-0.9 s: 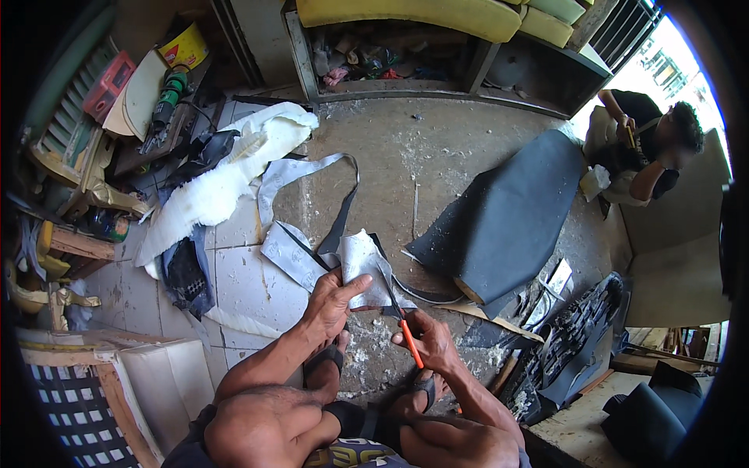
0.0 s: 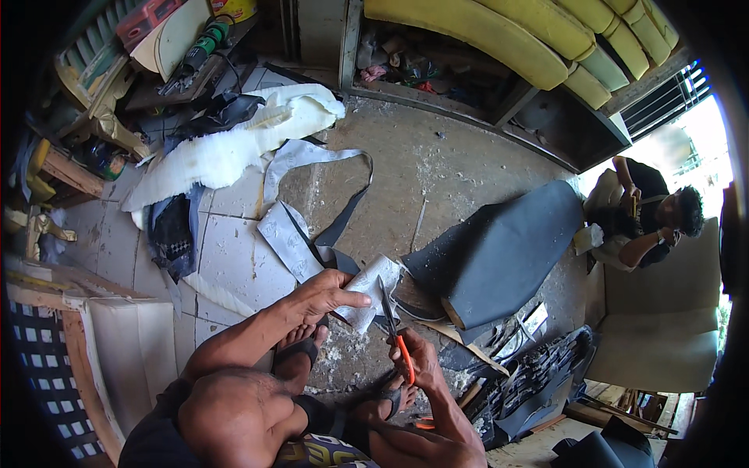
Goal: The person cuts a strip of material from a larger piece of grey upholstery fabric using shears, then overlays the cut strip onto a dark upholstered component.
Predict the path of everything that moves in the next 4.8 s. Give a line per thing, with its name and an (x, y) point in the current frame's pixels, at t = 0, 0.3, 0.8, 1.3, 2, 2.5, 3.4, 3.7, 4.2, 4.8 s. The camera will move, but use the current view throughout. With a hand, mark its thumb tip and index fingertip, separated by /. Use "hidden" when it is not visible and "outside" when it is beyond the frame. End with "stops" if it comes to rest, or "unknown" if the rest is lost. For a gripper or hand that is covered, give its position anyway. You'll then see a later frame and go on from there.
orange-handled shears: (396, 331) (397, 333) (392, 333) (388, 332) (387, 344) (392, 345) (441, 366) stops
small grey-backed black vinyl piece: (369, 292) (369, 295) (364, 311) (357, 316) (339, 326) (336, 331) (424, 339) (430, 326) (433, 317) (432, 315)
left hand: (368, 302)/(371, 297) (364, 304)/(368, 300) (369, 310)/(371, 308) (368, 302)/(368, 303) (358, 310)/(359, 311) (358, 319)/(357, 317) (427, 338)/(420, 319) (423, 310)/(422, 308) (424, 301)/(418, 292) (428, 299)/(421, 292)
right hand: (387, 352)/(390, 344) (393, 356)/(393, 348) (383, 357)/(389, 346) (375, 355)/(386, 347) (381, 360)/(390, 347) (386, 364)/(402, 348) (423, 340)/(425, 338) (442, 337)/(441, 336) (448, 328)/(444, 331) (447, 327)/(443, 334)

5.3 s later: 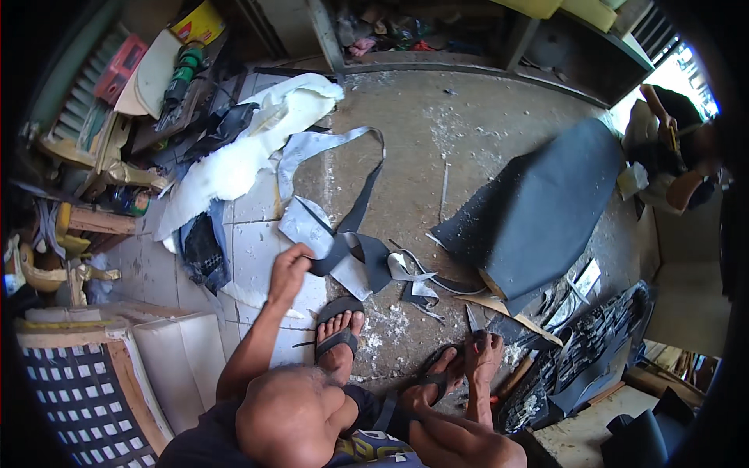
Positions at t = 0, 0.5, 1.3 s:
small grey-backed black vinyl piece: (329, 256) (298, 257) (453, 382)
large dark vinyl seat cover: (541, 214) (541, 214) (613, 266)
left hand: (309, 257)/(313, 251) (302, 224)/(294, 214) (489, 346)/(553, 100)
right hand: (473, 343)/(483, 336) (495, 309)/(512, 296) (627, 322)/(644, 303)

